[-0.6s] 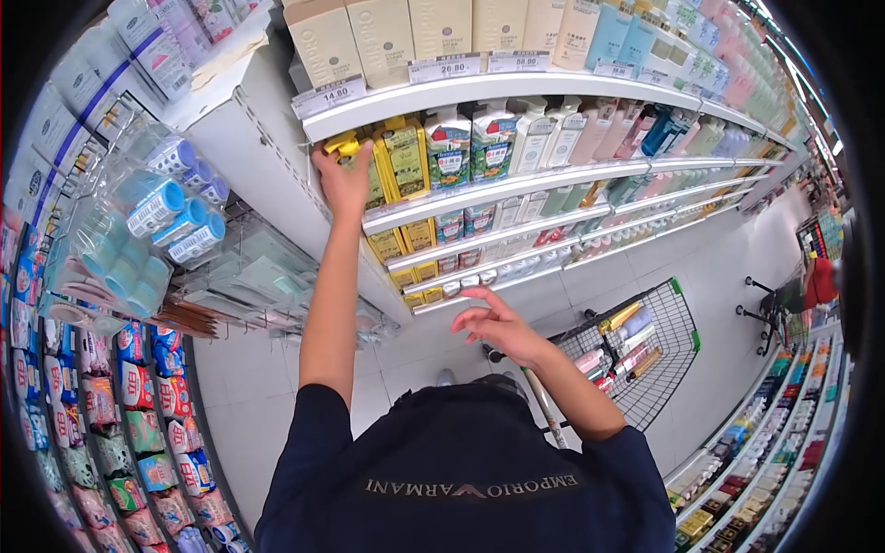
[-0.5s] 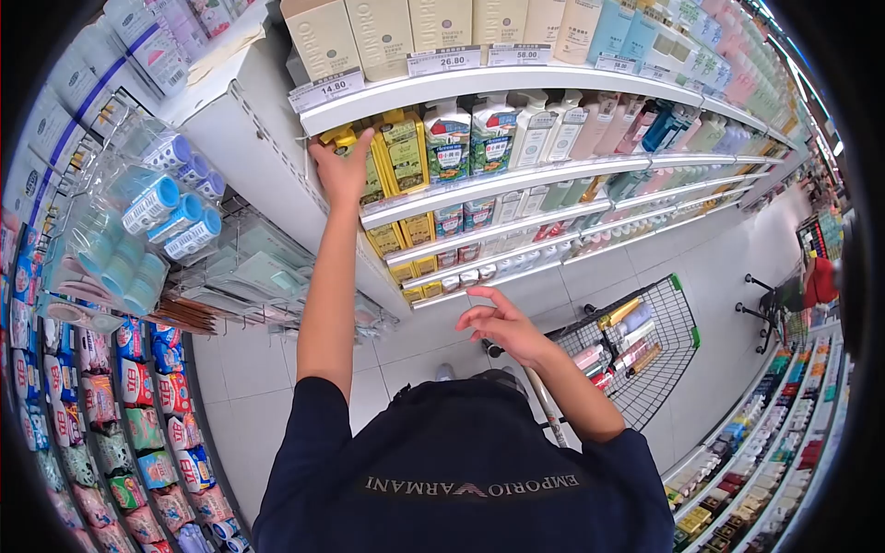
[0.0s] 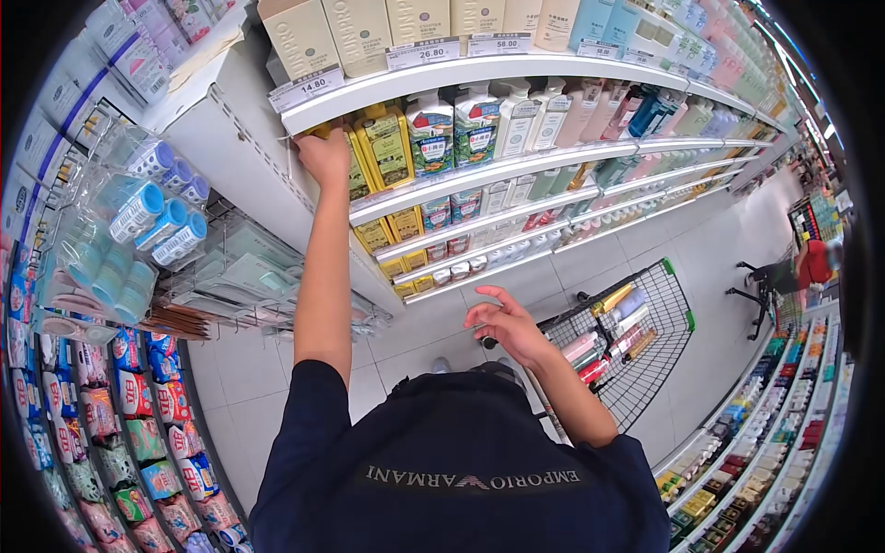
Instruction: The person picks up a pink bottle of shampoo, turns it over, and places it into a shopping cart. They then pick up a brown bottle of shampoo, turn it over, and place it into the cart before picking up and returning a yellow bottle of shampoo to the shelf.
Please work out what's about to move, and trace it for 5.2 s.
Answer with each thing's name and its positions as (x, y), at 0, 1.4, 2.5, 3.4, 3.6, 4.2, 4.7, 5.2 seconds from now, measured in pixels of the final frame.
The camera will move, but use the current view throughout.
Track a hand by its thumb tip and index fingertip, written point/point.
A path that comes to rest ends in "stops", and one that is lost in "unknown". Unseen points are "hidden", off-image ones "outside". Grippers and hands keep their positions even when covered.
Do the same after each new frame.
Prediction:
wire shopping cart with green trim: (617, 346) (617, 346) (649, 349) (701, 353) (708, 349) (729, 309) (738, 264) (755, 253)
left hand: (341, 120)/(302, 122) (345, 129)/(300, 128) (531, 379)/(569, 357) (579, 350)/(614, 334) (592, 337)/(626, 324) (633, 296)/(660, 289) (668, 268)/(687, 261) (695, 253)/(709, 247)
right hand: (483, 316)/(476, 291) (509, 330)/(506, 320) (545, 394)/(577, 370) (618, 416)/(641, 404) (618, 417)/(645, 398) (659, 372)/(666, 366) (694, 334)/(698, 335) (721, 309)/(723, 311)

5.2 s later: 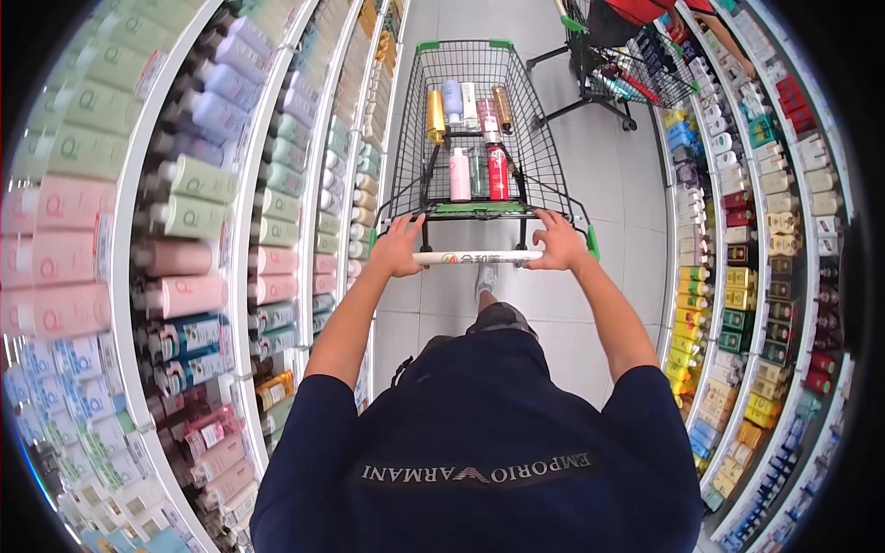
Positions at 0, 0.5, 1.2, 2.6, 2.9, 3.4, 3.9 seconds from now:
wire shopping cart with green trim: (476, 155) (478, 67) outside outside outside outside outside
left hand: (416, 265)/(422, 215) (399, 172)/(409, 129) (390, 69)/(396, 43) outside outside outside outside
right hand: (531, 265)/(540, 245) (509, 171)/(515, 156) (479, 64)/(488, 60) outside outside outside outside

